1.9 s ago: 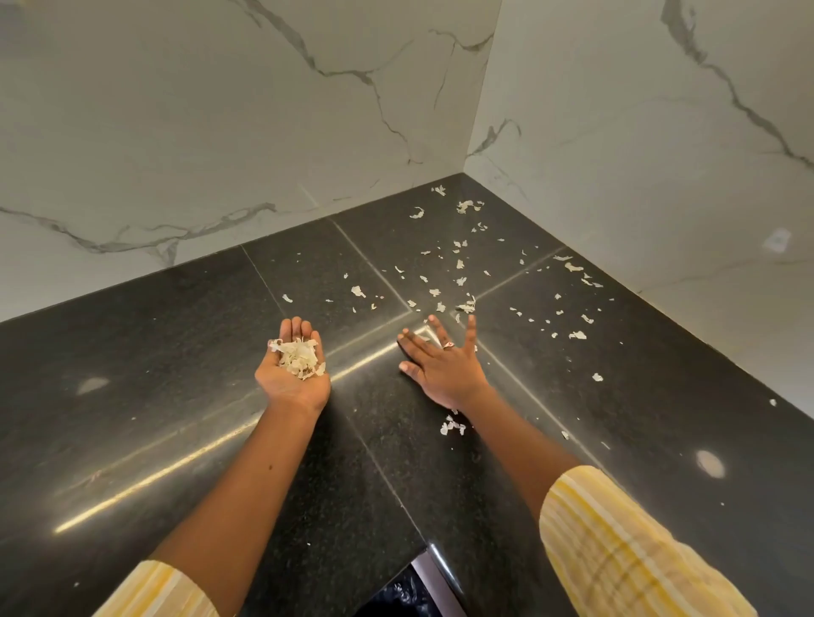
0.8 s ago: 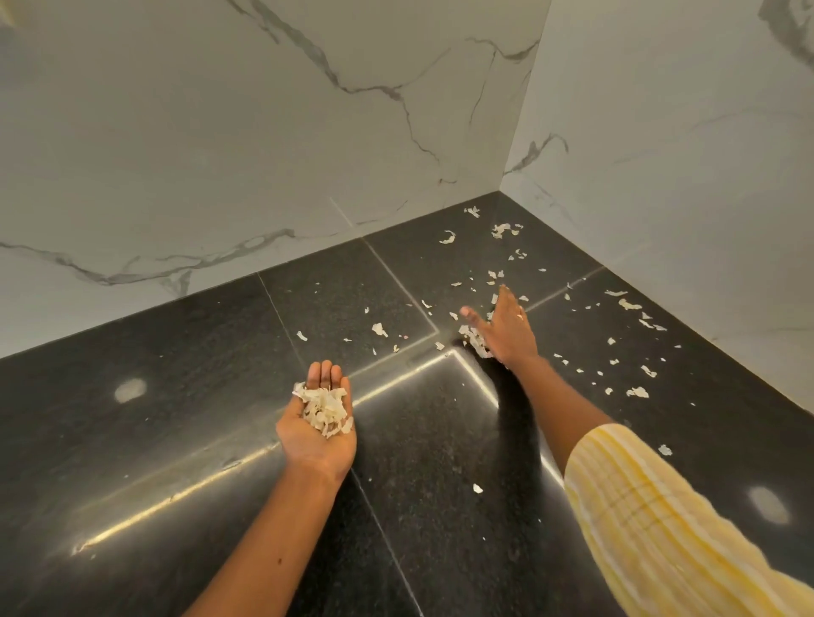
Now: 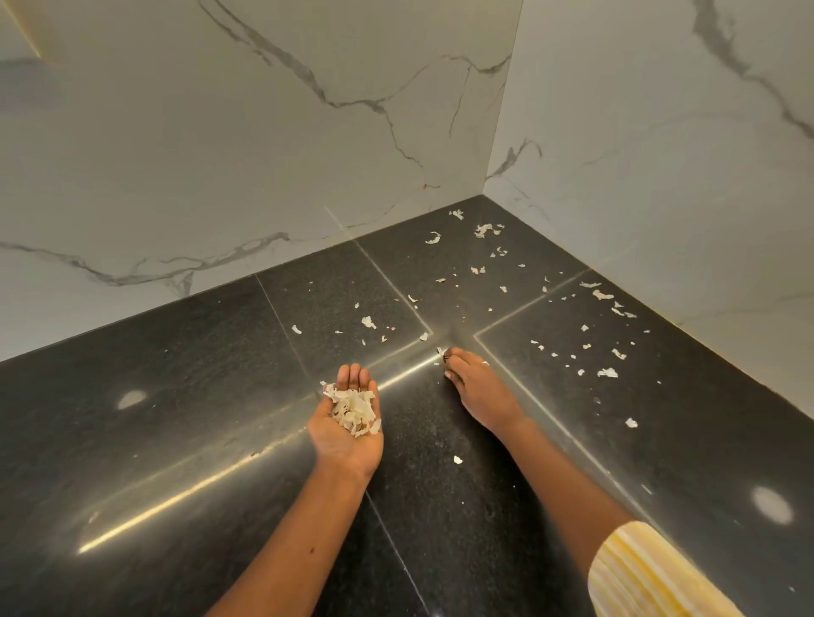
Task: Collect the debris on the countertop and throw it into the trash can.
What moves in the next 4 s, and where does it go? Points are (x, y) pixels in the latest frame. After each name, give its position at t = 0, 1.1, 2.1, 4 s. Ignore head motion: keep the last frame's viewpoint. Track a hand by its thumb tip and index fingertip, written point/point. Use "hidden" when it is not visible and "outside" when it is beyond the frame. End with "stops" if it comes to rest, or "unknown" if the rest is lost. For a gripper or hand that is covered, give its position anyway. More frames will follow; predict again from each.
bunch of white garlic peels: (352, 410) (471, 545) outside hidden
left hand: (336, 387)/(351, 365) (445, 502)/(470, 488) outside outside/(376, 596)
right hand: (450, 372)/(447, 374) (507, 518)/(514, 502) outside outside

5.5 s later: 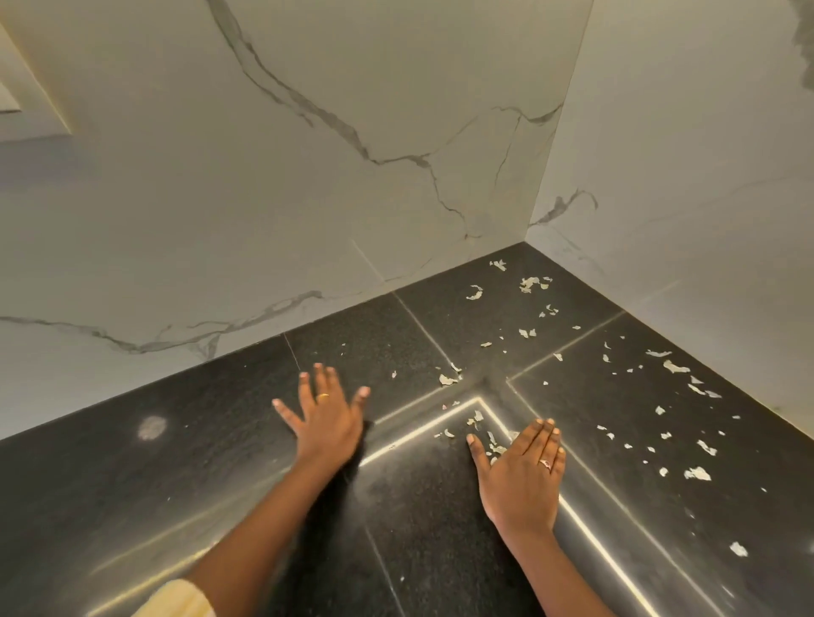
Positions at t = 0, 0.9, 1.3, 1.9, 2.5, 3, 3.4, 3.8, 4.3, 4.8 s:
bunch of white garlic peels: (491, 445) (500, 438) (509, 431) (525, 440) (525, 440) (525, 440) (525, 440) (525, 440) (525, 440) (517, 444)
left hand: (364, 386)/(326, 364) (364, 347)/(343, 324) (490, 360)/(491, 338) (513, 310)/(512, 301) (475, 397)/(478, 380) (443, 363)/(446, 350) (450, 366)/(453, 350) (446, 364)/(449, 350) (449, 366)/(453, 355) (451, 370)/(459, 362)
right hand: (477, 437)/(547, 421) (487, 433)/(540, 418) (498, 440)/(550, 409) (483, 430)/(518, 454) (611, 427)/(608, 413) (639, 352)/(658, 343) (544, 390)/(527, 376) (701, 405)/(714, 402) (625, 444)/(618, 419) (557, 511)/(567, 476)

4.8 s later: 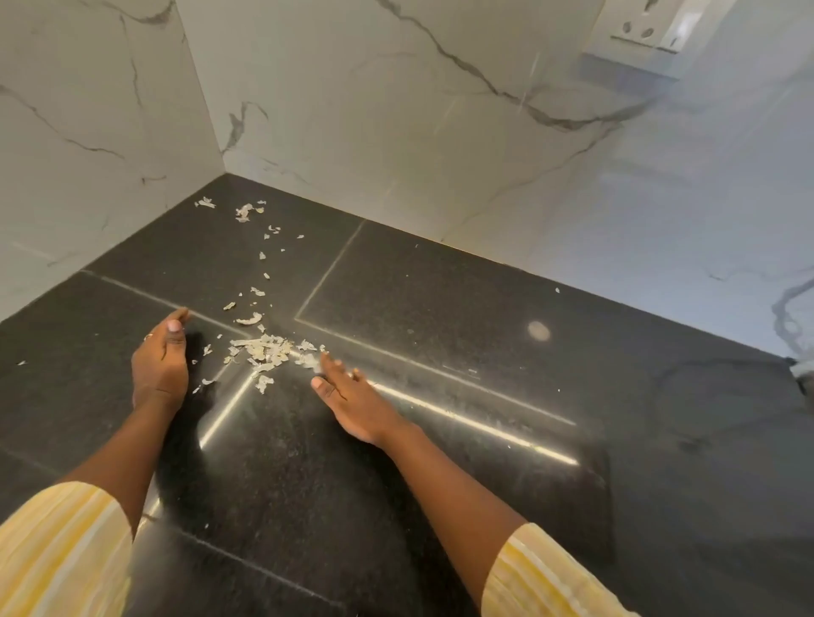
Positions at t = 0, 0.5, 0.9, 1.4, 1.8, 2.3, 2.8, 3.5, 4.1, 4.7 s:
bunch of white garlic peels: (270, 352) (266, 353) (266, 353) (266, 353) (253, 349) (199, 360) (234, 368) (244, 345) (223, 370) (118, 408)
left hand: (172, 322)/(186, 312) (178, 333)/(194, 322) (161, 331)/(179, 319) (175, 326)/(186, 315) (144, 329)/(157, 312) (121, 325)/(139, 309) (140, 364)/(165, 336) (177, 363)/(212, 340) (201, 352)/(211, 329) (85, 396)/(97, 360)
right hand: (315, 380)/(321, 353) (554, 371)/(580, 369) (315, 400)/(379, 376) (311, 313)/(329, 289) (226, 392)/(268, 308) (197, 366)/(193, 359) (250, 370)/(214, 355) (242, 350)/(235, 344) (222, 355)/(193, 321) (244, 394)/(321, 338)

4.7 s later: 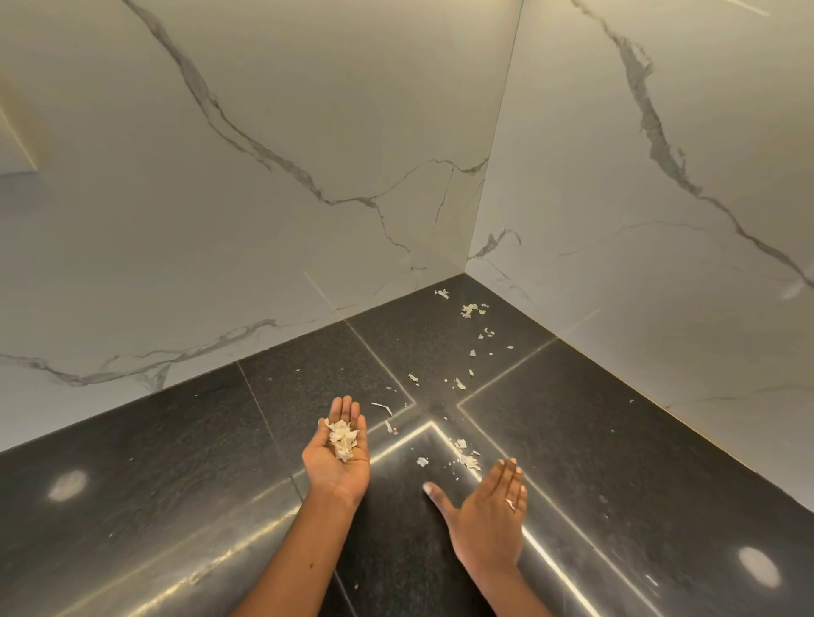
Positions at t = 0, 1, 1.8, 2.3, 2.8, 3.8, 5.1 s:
bunch of white garlic peels: (341, 439) (341, 385) (348, 385) (350, 387) (349, 396) (333, 418) (369, 489)
left hand: (329, 419)/(348, 397) (329, 372)/(338, 354) (334, 371)/(346, 352) (337, 373)/(347, 356) (337, 379)/(348, 360) (319, 400)/(332, 378) (354, 466)/(368, 436)
right hand: (431, 483)/(507, 460) (491, 318)/(515, 315) (431, 341)/(419, 335) (475, 325)/(475, 315) (440, 389)/(424, 372) (374, 413)/(399, 377) (454, 524)/(435, 488)

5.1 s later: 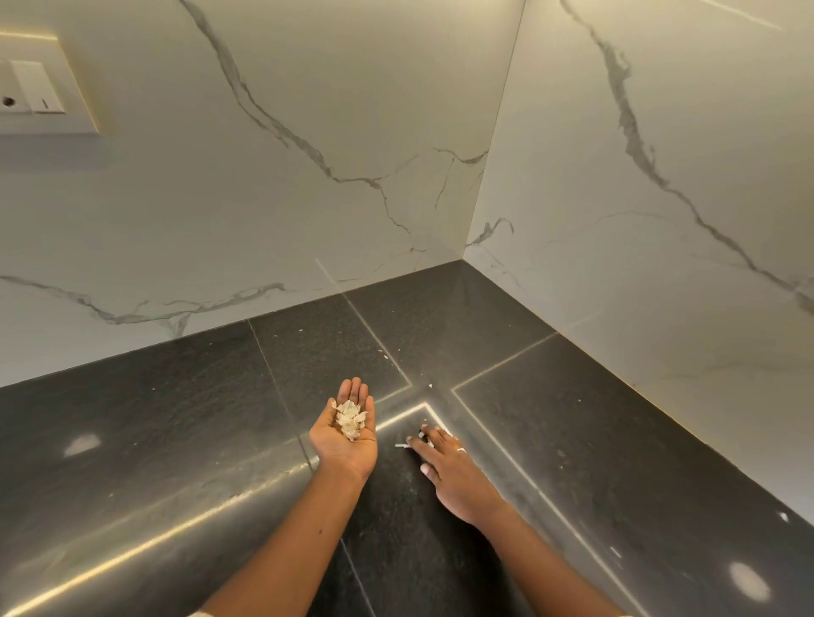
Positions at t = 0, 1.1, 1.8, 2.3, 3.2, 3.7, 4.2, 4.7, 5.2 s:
bunch of white garlic peels: (350, 419) (407, 479) (420, 505) outside outside outside hidden hidden hidden
left hand: (339, 399)/(353, 377) (397, 454)/(416, 440) (410, 463)/(426, 457) (396, 558)/(415, 560) outside outside outside outside (296, 475)/(326, 455)
right hand: (423, 459)/(410, 431) (437, 464)/(434, 449) (436, 482)/(434, 464) (423, 585)/(430, 582) outside outside outside outside (418, 545)/(499, 487)

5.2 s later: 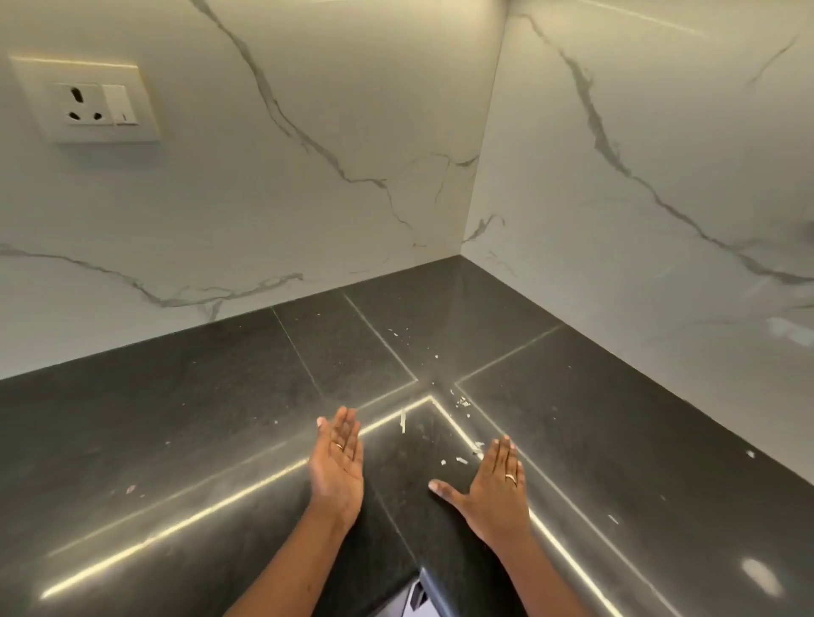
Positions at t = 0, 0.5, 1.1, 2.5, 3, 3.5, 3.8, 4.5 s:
small white peel scraps: (455, 430) (455, 430) (434, 416) (433, 460) (420, 470) (424, 526) (415, 551) (413, 597)
left hand: (326, 420)/(350, 408) (344, 397)/(345, 383) (348, 392)/(355, 386) (397, 545)/(422, 576) (397, 607)/(432, 611) (402, 588)/(431, 591) (401, 581)/(431, 582) (400, 575)/(432, 575)
right hand: (433, 478)/(502, 435) (426, 344)/(428, 331) (408, 379)/(388, 366) (443, 463)/(421, 451) (427, 480)/(410, 453) (454, 541)/(447, 475) (431, 611)/(409, 532) (420, 597)/(387, 552)

